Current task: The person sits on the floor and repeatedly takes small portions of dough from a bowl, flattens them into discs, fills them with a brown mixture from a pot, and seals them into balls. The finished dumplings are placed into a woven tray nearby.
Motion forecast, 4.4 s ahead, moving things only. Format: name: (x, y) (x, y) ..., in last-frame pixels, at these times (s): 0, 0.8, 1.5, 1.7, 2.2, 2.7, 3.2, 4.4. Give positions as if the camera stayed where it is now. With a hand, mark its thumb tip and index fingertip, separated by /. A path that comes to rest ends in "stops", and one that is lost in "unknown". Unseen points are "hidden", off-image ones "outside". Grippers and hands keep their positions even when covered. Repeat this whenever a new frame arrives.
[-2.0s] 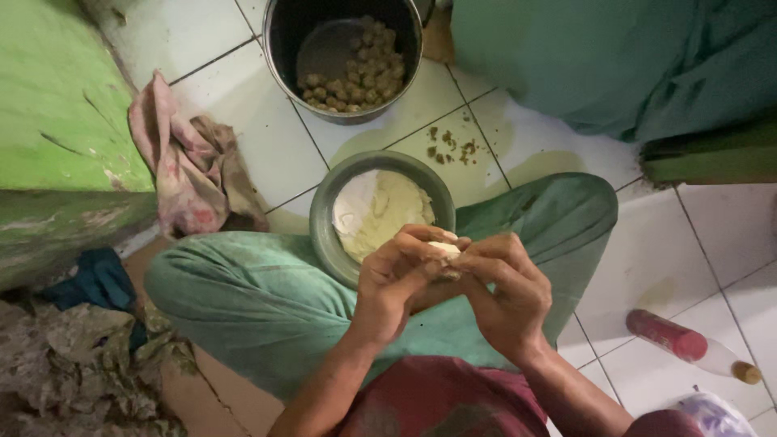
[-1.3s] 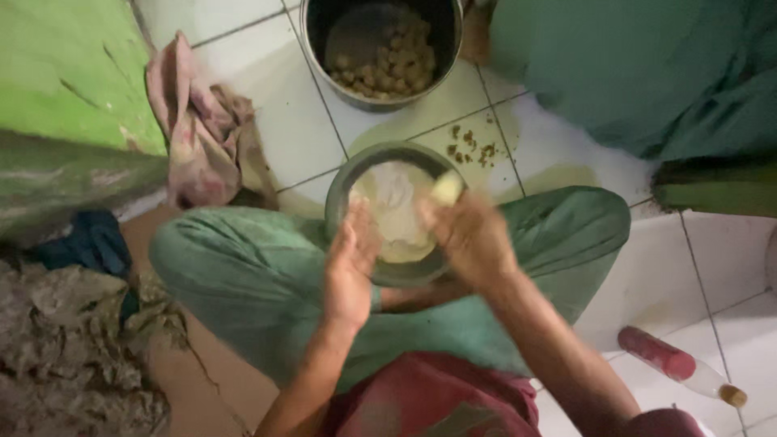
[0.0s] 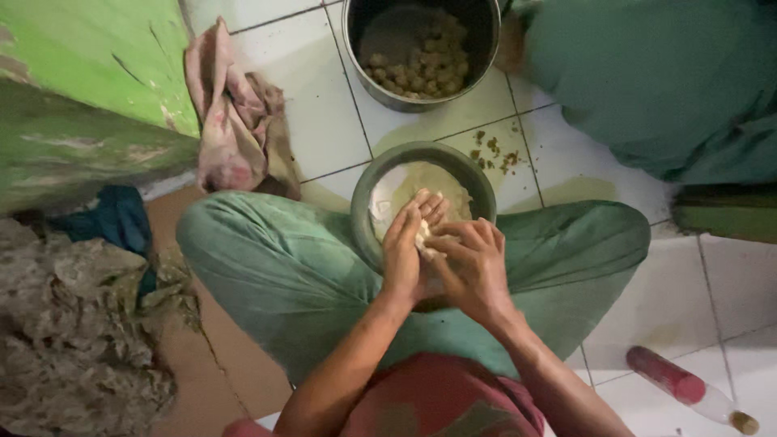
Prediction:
small dough dumpling: (425, 239) (424, 238) (423, 237) (422, 226) (419, 196) (399, 213) (359, 138) (430, 277)
brown filling ball: hidden hidden hidden hidden hidden hidden (420, 75) (424, 276)
left hand: (412, 206)/(428, 189) (435, 232)/(390, 157) (409, 231)/(416, 226) (414, 245)/(426, 227) (404, 208)/(422, 184) (404, 213)/(408, 202) (357, 164)/(355, 136) (397, 290)/(398, 250)
right hand: (433, 255)/(431, 244) (436, 243)/(442, 198) (440, 241)/(443, 223) (431, 216)/(424, 185) (429, 204)/(435, 184) (412, 37)/(408, 23) (424, 77)/(426, 61) (450, 286)/(457, 269)

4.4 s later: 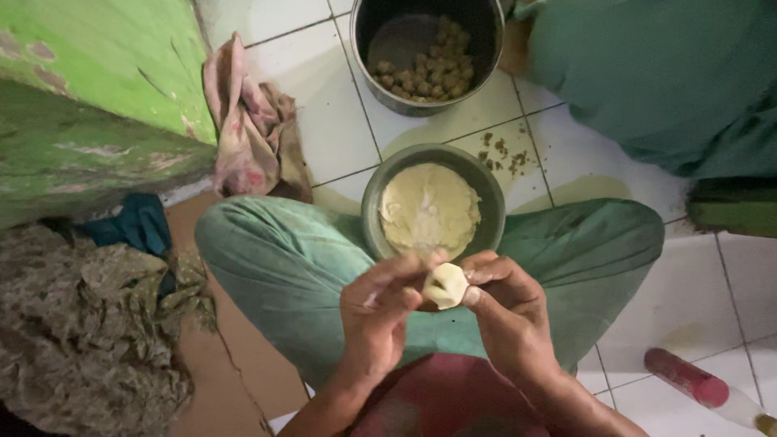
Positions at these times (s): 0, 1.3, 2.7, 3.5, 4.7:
small dough dumpling: (446, 285) (420, 267) hidden hidden hidden
small dough dumpling: hidden hidden hidden (460, 234) (444, 259)
left hand: (413, 296)/(415, 258) (408, 261)/(424, 254) (376, 186)/(374, 166) (446, 226)/(452, 198) (421, 248)/(428, 248)
right hand: (465, 295)/(472, 278) (451, 273)/(451, 263) (419, 211)/(420, 187) (496, 197)/(494, 165) (451, 258)/(452, 244)

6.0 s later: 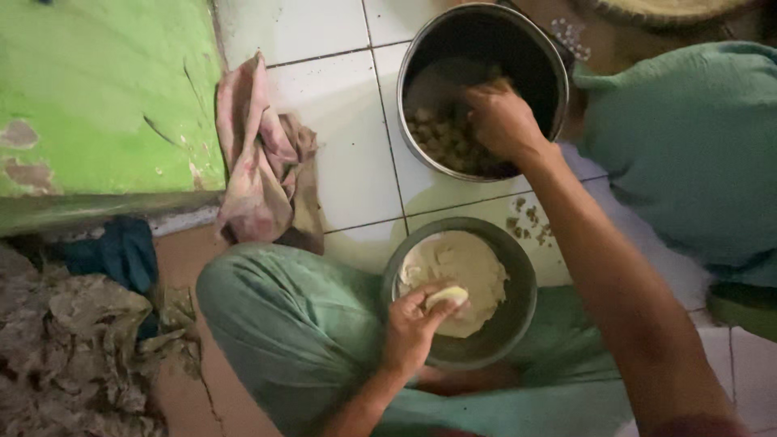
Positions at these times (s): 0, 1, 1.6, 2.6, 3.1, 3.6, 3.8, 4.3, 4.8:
large lump of dough: (455, 273) (455, 273) (455, 273) (455, 273) (455, 273) (455, 273) (455, 273) (452, 277) (460, 295)
small dough dumpling: (446, 297) (523, 350) outside (462, 403) (439, 368) (523, 247) hidden hidden hidden
left hand: (452, 301)/(454, 283) (520, 386)/(525, 372) outside (469, 420)/(472, 385) (433, 364)/(449, 341) (394, 327)/(386, 281) (394, 284)/(384, 251) (393, 261)/(396, 236) (447, 292)/(463, 269)
right hand: (479, 114)/(469, 97) (527, 352)/(509, 322) outside/(523, 435) (495, 424)/(495, 419) (488, 366)/(486, 353) (549, 290)/(512, 297) (483, 270)/(485, 245) (422, 276)/(426, 252) (469, 326)/(478, 315)

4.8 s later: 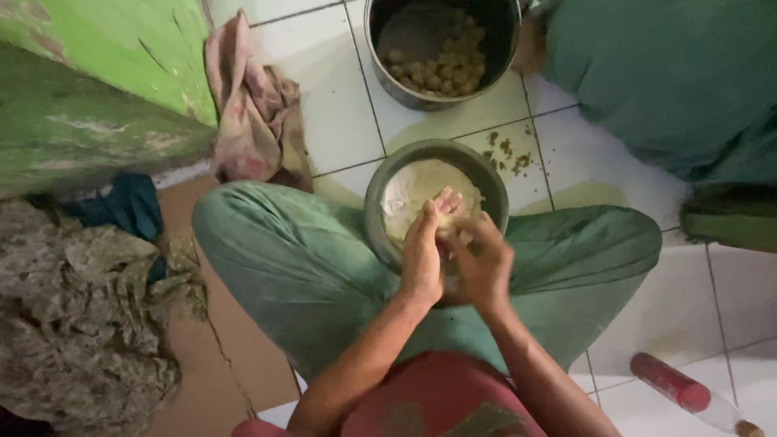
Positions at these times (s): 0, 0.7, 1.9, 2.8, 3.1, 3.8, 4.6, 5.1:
gray-green bowl: (436, 210) (436, 210) (444, 205) (446, 213) (443, 216) (436, 199) (434, 195) (423, 190)
large lump of dough: (425, 194) (425, 194) (431, 208) (440, 223) (441, 216) (426, 213) (416, 205) (403, 190)
small dough piece: (446, 226) (423, 270) hidden hidden hidden hidden hidden hidden
left hand: (426, 203)/(440, 186) (435, 268)/(420, 217) (416, 156)/(423, 139) (425, 155)/(430, 144) (423, 161)/(425, 149) (386, 158)/(373, 136) (380, 203)/(354, 190) (366, 163)/(357, 143)
right hand: (447, 234)/(455, 224) (444, 261)/(439, 215) (456, 199)/(469, 183) (422, 197)/(427, 185) (421, 261)/(410, 239) (413, 183)/(415, 159) (421, 219)/(411, 205) (431, 164)/(437, 146)

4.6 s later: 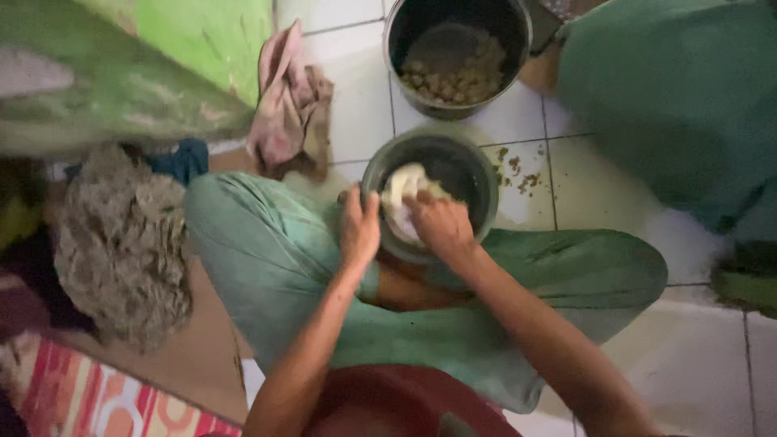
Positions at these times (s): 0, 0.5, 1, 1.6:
large lump of dough: (413, 202) (402, 184) (390, 198) (407, 203)
left hand: (375, 192)/(359, 176) (368, 151)/(368, 133) (373, 153)/(380, 143) (376, 163)/(379, 153)
right hand: (415, 215)/(408, 200) (431, 162)/(445, 148) (400, 252)/(390, 215) (397, 178)/(406, 163)

